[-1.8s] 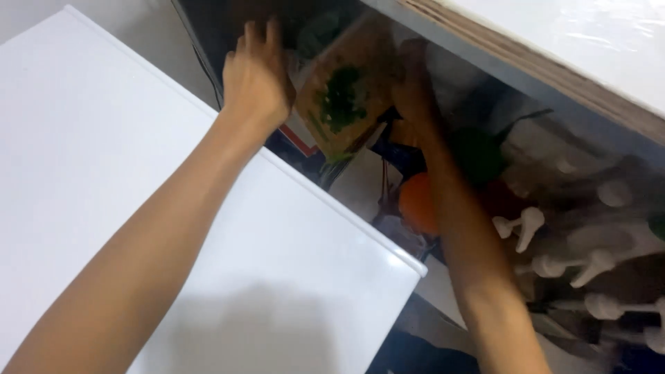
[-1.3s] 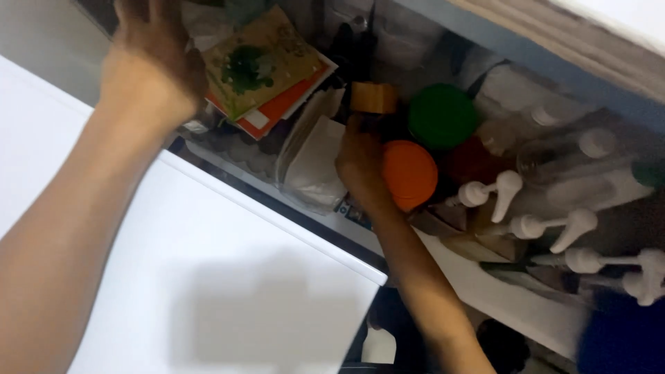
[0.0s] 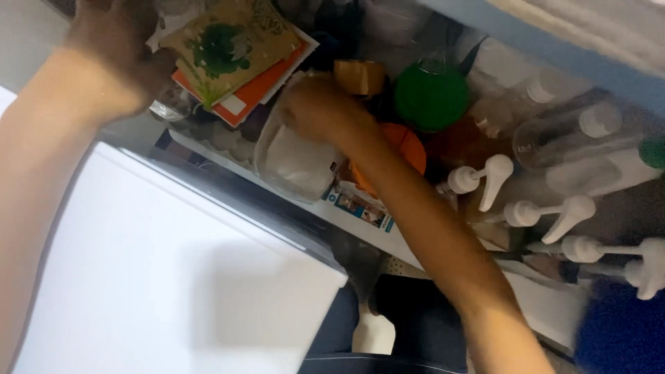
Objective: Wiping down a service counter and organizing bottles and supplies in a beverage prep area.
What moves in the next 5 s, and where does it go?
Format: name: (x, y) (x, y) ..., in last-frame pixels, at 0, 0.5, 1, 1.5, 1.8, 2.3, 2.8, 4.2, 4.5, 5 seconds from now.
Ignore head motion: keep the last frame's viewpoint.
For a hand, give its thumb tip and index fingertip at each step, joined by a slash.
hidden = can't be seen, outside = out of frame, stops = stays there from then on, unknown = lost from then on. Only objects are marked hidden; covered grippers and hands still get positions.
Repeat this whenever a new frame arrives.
tan notebook with green artwork: (235, 47) (235, 47) (235, 47) (230, 45) (239, 50) (250, 63) (218, 67) stops
stack of white paper boxes: (299, 151) (300, 138) (279, 166) (286, 139) stops
red-handled strainer: hidden (404, 137) hidden hidden hidden hidden hidden (468, 45) (381, 141) (358, 149)
left hand: (167, 60)/(148, 33) (174, 68)/(158, 11) (183, 81)/(161, 33) (114, 35)/(109, 27) (131, 29)/(127, 21) outside outside (157, 192)/(134, 107) (165, 186)/(145, 116) (168, 180)/(149, 128)
right hand: (284, 113)/(283, 110) (282, 151)/(265, 136) (278, 134)/(251, 126) (293, 61)/(290, 48) (284, 40)/(290, 20) (273, 58)/(275, 30) (228, 61)/(232, 12) (453, 73)/(446, 61) (347, 229)/(348, 211) (324, 243)/(327, 210)

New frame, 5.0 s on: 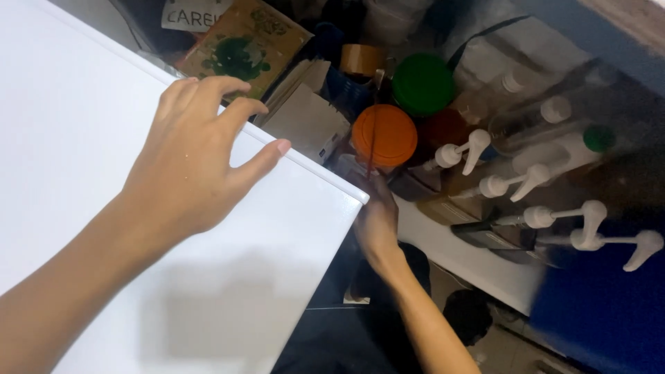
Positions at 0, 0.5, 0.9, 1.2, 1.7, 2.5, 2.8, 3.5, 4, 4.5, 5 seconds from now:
red-handled strainer: (375, 125) (411, 126) (387, 159) stops
blue-handled scissors: hidden hidden hidden hidden hidden hidden hidden (348, 27) outside outside outside
left hand: (283, 150)/(254, 114) (283, 145)/(257, 118) (281, 144)/(257, 124) (282, 144)/(258, 123) (281, 147)/(255, 127) (263, 157)/(243, 138) (264, 157)/(244, 145) (291, 166)/(265, 144) (297, 165)/(272, 141) (291, 163)/(270, 147) (295, 174)/(274, 170)
right hand: (350, 199)/(352, 173) (392, 177)/(381, 158) (363, 182)/(357, 168) (355, 183)/(357, 163) (309, 85)/(308, 56) (301, 21)/(307, 5) outside (371, 10)/(377, 19) (412, 1)/(403, 11) outside outside

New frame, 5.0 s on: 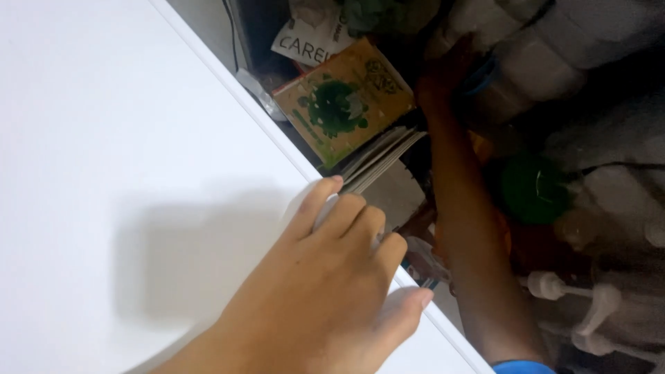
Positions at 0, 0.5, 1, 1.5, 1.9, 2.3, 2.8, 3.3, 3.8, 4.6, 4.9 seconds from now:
blue-handled scissors: (478, 75) (478, 75) (457, 90) (443, 100) (443, 100) (443, 100) (443, 100) (443, 100) hidden hidden hidden
pump bottle of purple syrup: (542, 285) (542, 285) (542, 285) (542, 285) (542, 285) (542, 285) (542, 285) (542, 285) (542, 285) (521, 290) (517, 288)
left hand: (419, 319)/(377, 284) (412, 298)/(372, 257) (403, 305)/(372, 257) (376, 298)/(340, 264) (363, 308)/(337, 266) (364, 305)/(340, 267) (369, 304)/(342, 266) (415, 278)/(384, 204) unknown
right hand: (440, 50)/(465, 33) (525, 50)/(543, 36) (426, 116)/(451, 87) (454, 104)/(466, 95) (417, 130)/(418, 136) (422, 132)/(419, 134) (437, 128)/(425, 123) (490, 160)/(490, 141) outside outside outside

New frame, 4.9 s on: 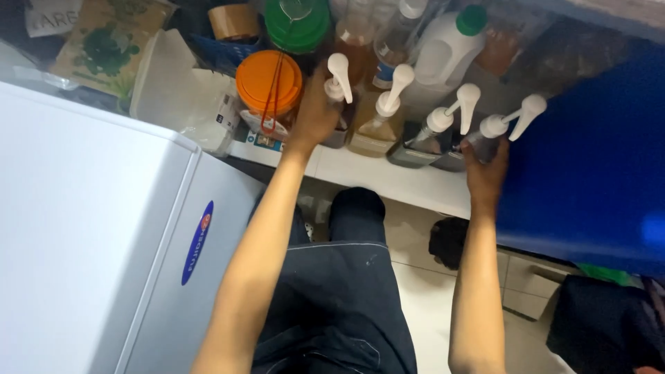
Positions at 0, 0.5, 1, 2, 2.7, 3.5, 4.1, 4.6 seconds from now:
pump bottle of yellow syrup: (378, 123) (378, 123) (393, 113) (379, 120) stops
left hand: (338, 95)/(328, 60) (347, 82)/(342, 40) (419, 104)/(421, 68) (420, 152)/(433, 102) (398, 163)/(425, 129) (320, 170)/(313, 137) (297, 145)/(294, 144) (363, 179)/(360, 177)
right hand: (462, 142)/(495, 128) (468, 150)/(500, 131) (521, 113)/(531, 93) (512, 133)/(516, 117) (486, 154)/(496, 144) (344, 243)/(374, 213) (341, 240)/(370, 207) (348, 235)/(376, 204)

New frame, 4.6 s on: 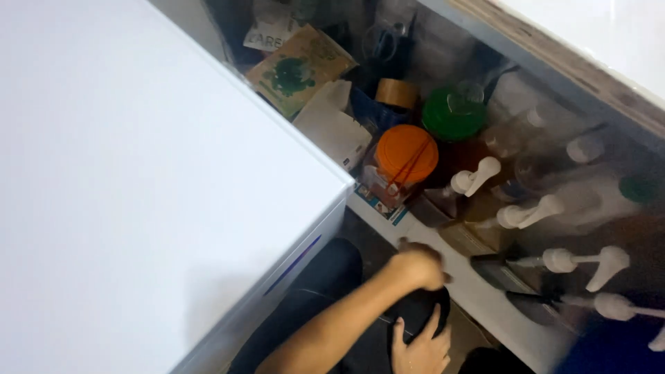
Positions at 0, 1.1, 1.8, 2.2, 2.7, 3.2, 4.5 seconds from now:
tan notebook with green artwork: (299, 70) (299, 70) (287, 51) (296, 51) (252, 26) outside hidden
red-orange notebook: hidden hidden hidden (289, 63) (247, 31) hidden hidden
left hand: (439, 274)/(435, 269) (243, 127)/(236, 95) (157, 66)/(155, 47) (154, 62)/(152, 41) (140, 47)/(138, 28) outside unknown
right hand: (399, 319)/(441, 304) (280, 160)/(275, 115) (263, 92)/(263, 53) (292, 69)/(295, 55) (252, 73)/(259, 43) (129, 147)/(180, 61) outside

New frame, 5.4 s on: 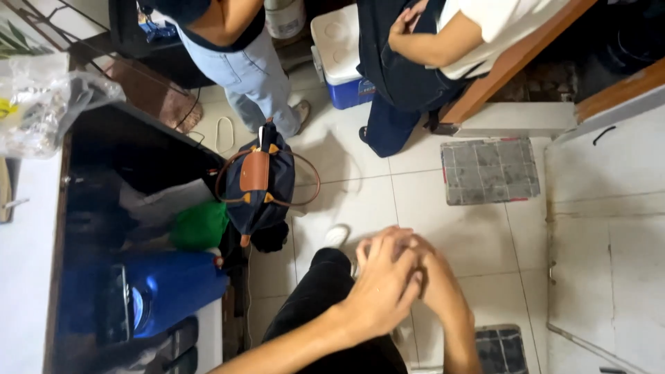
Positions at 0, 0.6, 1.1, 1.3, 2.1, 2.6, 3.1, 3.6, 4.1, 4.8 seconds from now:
left hand: (416, 278)/(419, 254) (448, 191)/(453, 172) (597, 284)/(596, 273) (616, 321)/(612, 306) outside outside outside outside outside outside
right hand: (400, 258)/(396, 237) (478, 214)/(483, 200) (601, 298)/(601, 288) (642, 322)/(644, 317) outside outside outside outside outside outside

